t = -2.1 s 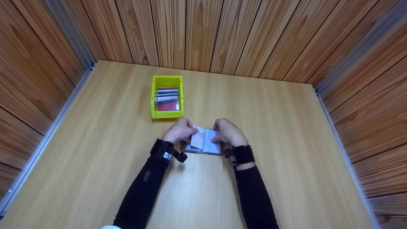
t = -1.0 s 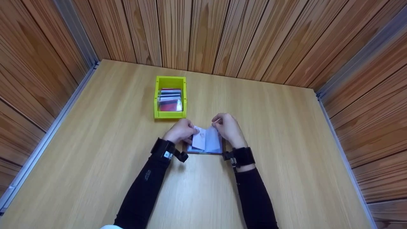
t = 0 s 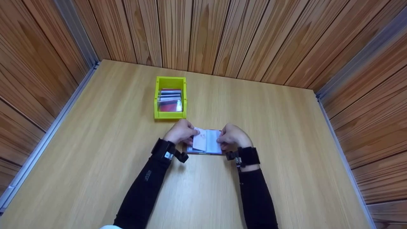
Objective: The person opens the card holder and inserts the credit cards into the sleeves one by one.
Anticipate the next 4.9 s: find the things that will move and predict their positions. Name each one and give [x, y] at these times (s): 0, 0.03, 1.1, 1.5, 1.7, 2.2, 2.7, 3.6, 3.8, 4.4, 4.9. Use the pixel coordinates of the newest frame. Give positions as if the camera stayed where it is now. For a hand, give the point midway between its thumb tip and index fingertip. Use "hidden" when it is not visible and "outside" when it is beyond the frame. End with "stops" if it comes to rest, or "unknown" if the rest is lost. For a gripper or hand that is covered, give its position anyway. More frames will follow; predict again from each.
white card: [200, 140] [200, 140] [206, 140] [208, 140] [209, 140] [214, 141] stops
left hand: [200, 135] [200, 135] [205, 136] [206, 138] [206, 139] [209, 141] [209, 141] [187, 107] [180, 99] [176, 101] [179, 99]
right hand: [222, 143] [222, 143] [222, 143] [222, 142] [223, 142] [225, 139] [225, 140] [225, 119] [222, 115] [218, 118] [220, 122]

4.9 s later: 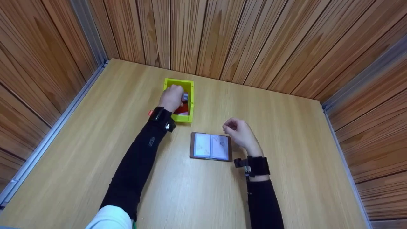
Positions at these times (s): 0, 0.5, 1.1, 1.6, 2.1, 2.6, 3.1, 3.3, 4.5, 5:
red VIP card: [182, 109] [180, 107] [207, 109] [245, 126] [252, 126] [249, 127] [242, 129] [235, 131] [221, 148] [221, 146]
left hand: [186, 102] [185, 100] [208, 104] [229, 125] [225, 145] [227, 151] [204, 141] [202, 141] stops
right hand: [227, 128] [229, 129] [230, 123] [238, 122] [248, 124] [247, 125] [243, 127] [238, 128] [224, 143] [222, 143]

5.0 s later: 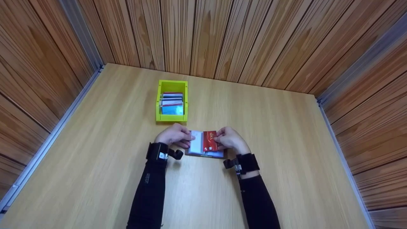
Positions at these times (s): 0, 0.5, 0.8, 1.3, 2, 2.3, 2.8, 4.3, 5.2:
red VIP card: [211, 141] [207, 141] [204, 142] [199, 142] [198, 142] [199, 142] [199, 143] stops
blue card: [172, 110] [172, 110] [172, 110] [172, 110] [172, 110] [172, 110] [172, 110] [172, 110] [180, 107]
left hand: [196, 139] [196, 139] [196, 139] [196, 139] [197, 140] [196, 139] [196, 141] [178, 104] [178, 100]
right hand: [218, 140] [216, 141] [213, 142] [209, 141] [209, 141] [209, 142] [211, 138] [229, 123] [229, 123]

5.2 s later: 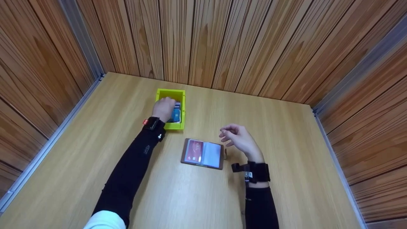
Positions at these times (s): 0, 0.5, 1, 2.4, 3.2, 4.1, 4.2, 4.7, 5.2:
blue card: [176, 115] [172, 116] [182, 118] [196, 146] [195, 147] [193, 147] [193, 147] [193, 147] [199, 148]
left hand: [175, 108] [175, 112] [185, 113] [199, 146] [199, 147] [198, 147] [198, 147] [198, 148] [203, 148]
right hand: [225, 131] [224, 132] [223, 132] [217, 152] [216, 144] [214, 143] [214, 143] [217, 143] [219, 145]

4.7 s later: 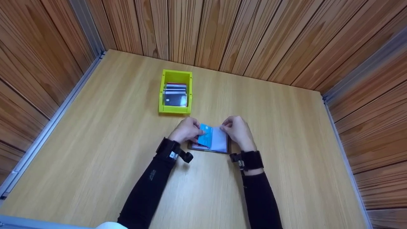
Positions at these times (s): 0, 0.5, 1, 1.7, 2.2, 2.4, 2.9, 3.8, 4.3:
blue card: [205, 135] [211, 136] [211, 137] [215, 138] [219, 140] stops
left hand: [205, 133] [210, 134] [211, 134] [213, 135] [216, 138] [217, 140] [217, 138] [214, 132] [214, 132]
right hand: [225, 129] [227, 131] [228, 133] [230, 134] stops

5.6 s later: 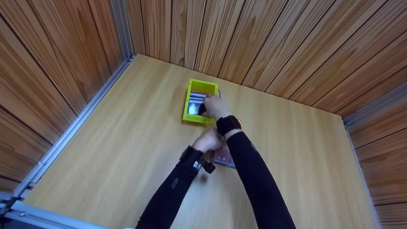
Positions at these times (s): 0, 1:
left hand: [227, 145] [208, 134]

